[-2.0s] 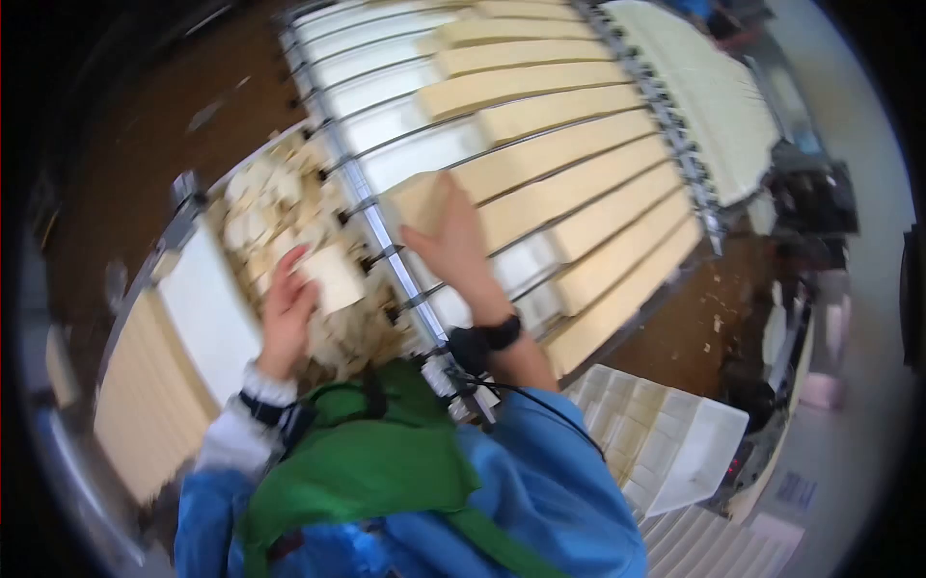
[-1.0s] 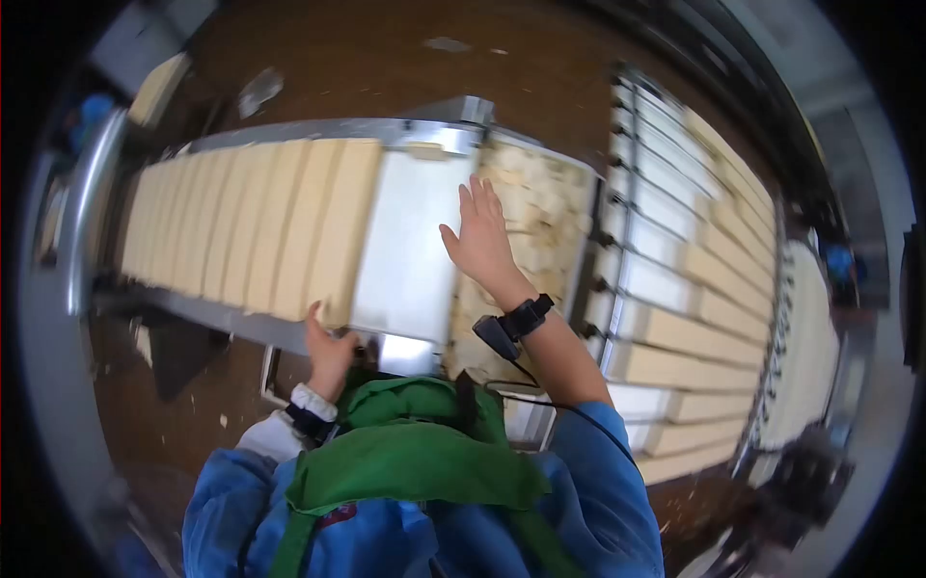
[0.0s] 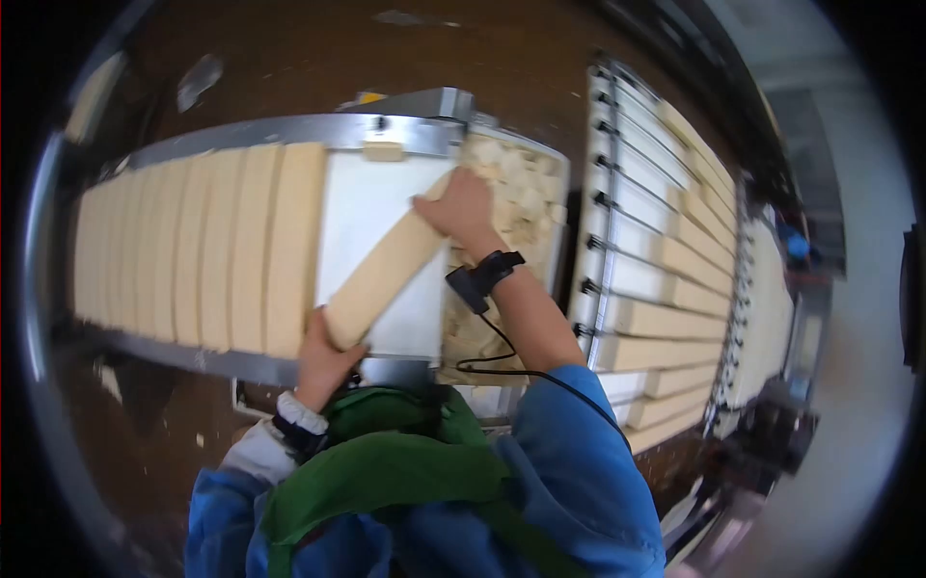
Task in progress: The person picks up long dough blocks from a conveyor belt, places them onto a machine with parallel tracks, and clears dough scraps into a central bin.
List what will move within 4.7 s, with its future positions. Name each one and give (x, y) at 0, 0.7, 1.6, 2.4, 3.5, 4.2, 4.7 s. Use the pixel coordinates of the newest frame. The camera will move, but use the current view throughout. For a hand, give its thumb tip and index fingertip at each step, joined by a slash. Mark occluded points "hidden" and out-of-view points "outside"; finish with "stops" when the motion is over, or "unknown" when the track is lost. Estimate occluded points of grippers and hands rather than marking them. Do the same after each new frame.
long dough block: (391, 263) (625, 189) (646, 204) (671, 222) stops
long dough block: (294, 249) (294, 249) (294, 249) (294, 249) (367, 260) (596, 271) (658, 285)
left hand: (360, 349)/(321, 305) (603, 194)/(609, 151) (608, 169)/(606, 161) (391, 346)/(372, 314) (364, 349)/(337, 305) (565, 288)/(575, 245) (637, 276)/(629, 242)
right hand: (415, 205)/(453, 188) (660, 219)/(676, 187) (630, 180)/(653, 179) (647, 233)/(680, 234) (379, 183)/(405, 160) (647, 293)/(660, 265) (658, 290)/(661, 290)

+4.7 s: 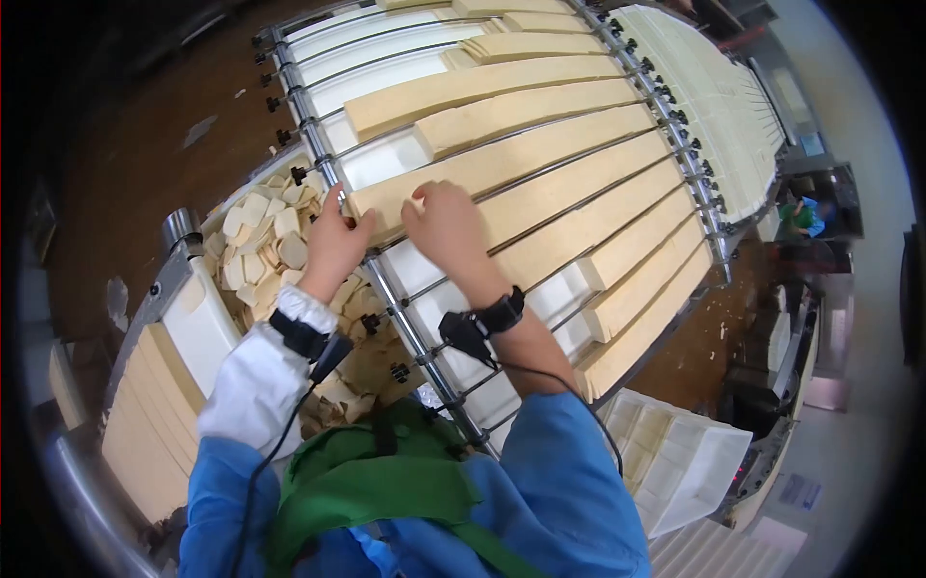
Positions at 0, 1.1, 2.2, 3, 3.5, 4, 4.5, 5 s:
long dough block: (449, 182) (489, 183) (489, 183) (489, 183) (489, 183) hidden hidden hidden
long dough block: (174, 376) (174, 376) (181, 409) (211, 324) (353, 83) (377, 82) (416, 62) (430, 58)
left hand: (372, 215)/(342, 188) (261, 322)/(242, 299) (222, 465)/(200, 447) (221, 389)/(191, 373) (291, 115)/(272, 82) (292, 90)/(284, 76) (341, 86)/(340, 82) (206, 350)/(182, 337)
right hand: (407, 206)/(425, 197) (432, 240)/(465, 195) (145, 374)/(137, 348) (225, 278)/(204, 262) (389, 59)/(409, 36) (444, 34)/(491, 40) (422, 61)/(456, 51) (188, 342)/(173, 310)

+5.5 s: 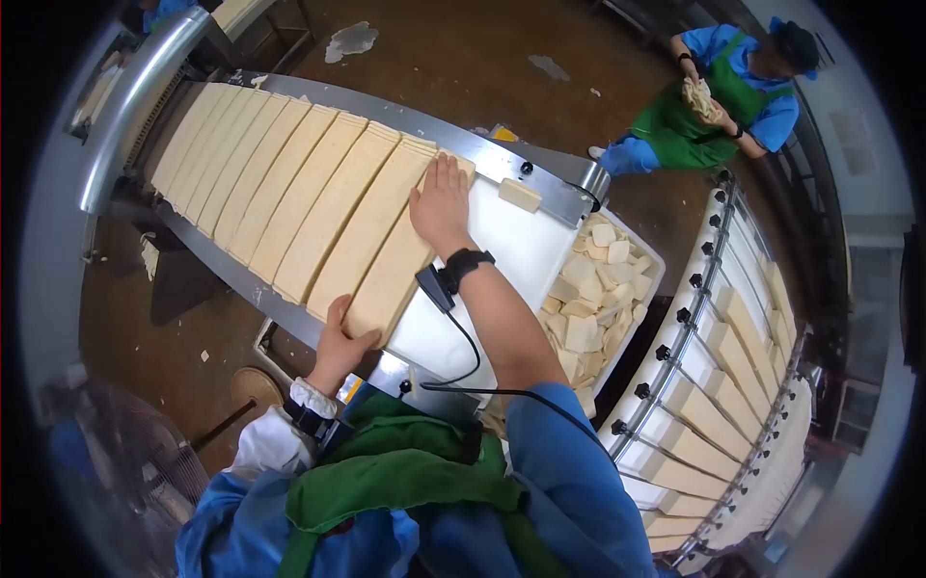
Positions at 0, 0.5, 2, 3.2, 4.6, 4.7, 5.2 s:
long dough block: (402, 260) (433, 278) (645, 497) hidden (660, 506) stops
long dough block: (336, 214) (336, 214) hidden (368, 243) (578, 519) (582, 534) (624, 533)
left hand: (375, 331)/(345, 297) (396, 352)/(381, 303) (618, 496)/(632, 476) (345, 328)/(321, 284) (527, 525)/(567, 495) (542, 552)/(572, 521) (598, 538)/(612, 517)
right hand: (411, 189)/(433, 158) (472, 211)/(504, 198) (657, 509)/(688, 497) (373, 180)/(397, 145) (600, 542)/(626, 529) (603, 548)/(625, 534) (627, 541)/(651, 532)

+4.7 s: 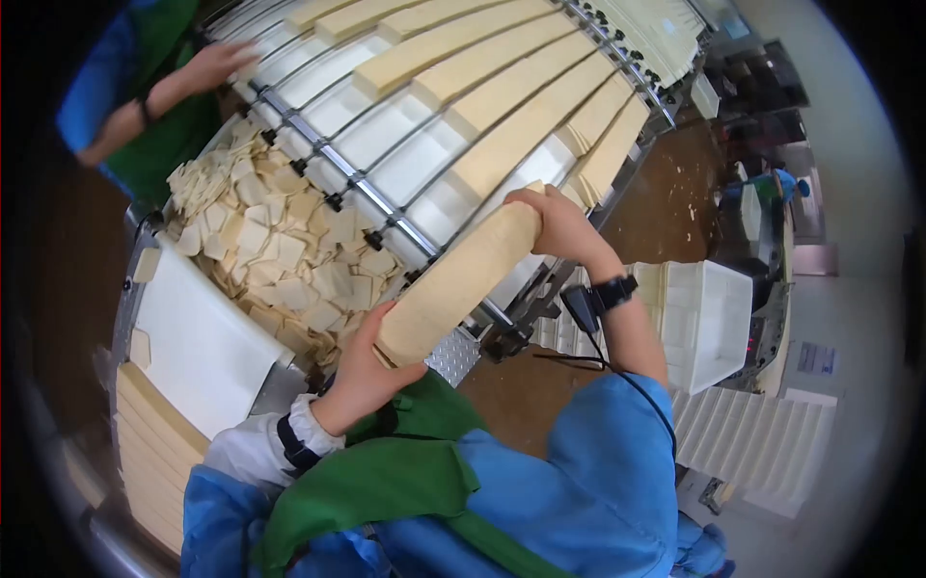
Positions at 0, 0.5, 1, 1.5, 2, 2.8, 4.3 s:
long dough block: (460, 279) (542, 192) (573, 141) hidden hidden hidden (550, 166)
long dough block: (173, 436) (173, 436) (173, 436) (173, 436) (188, 417) (225, 378) (523, 264)
small flat dough scrap: hidden (493, 233) (440, 258) hidden hidden hidden hidden
left hand: (423, 367)/(399, 306) (509, 241)/(488, 212) (432, 267)/(415, 259) (244, 461)/(230, 468) (216, 471)/(204, 475) (224, 446)/(191, 432) (522, 332)/(500, 292)
right hand: (527, 238)/(507, 204) (551, 192)/(543, 156) (485, 224)/(501, 175) (243, 470)/(212, 463) (139, 416)/(123, 395) (199, 375)/(187, 314) (566, 184)/(593, 180)

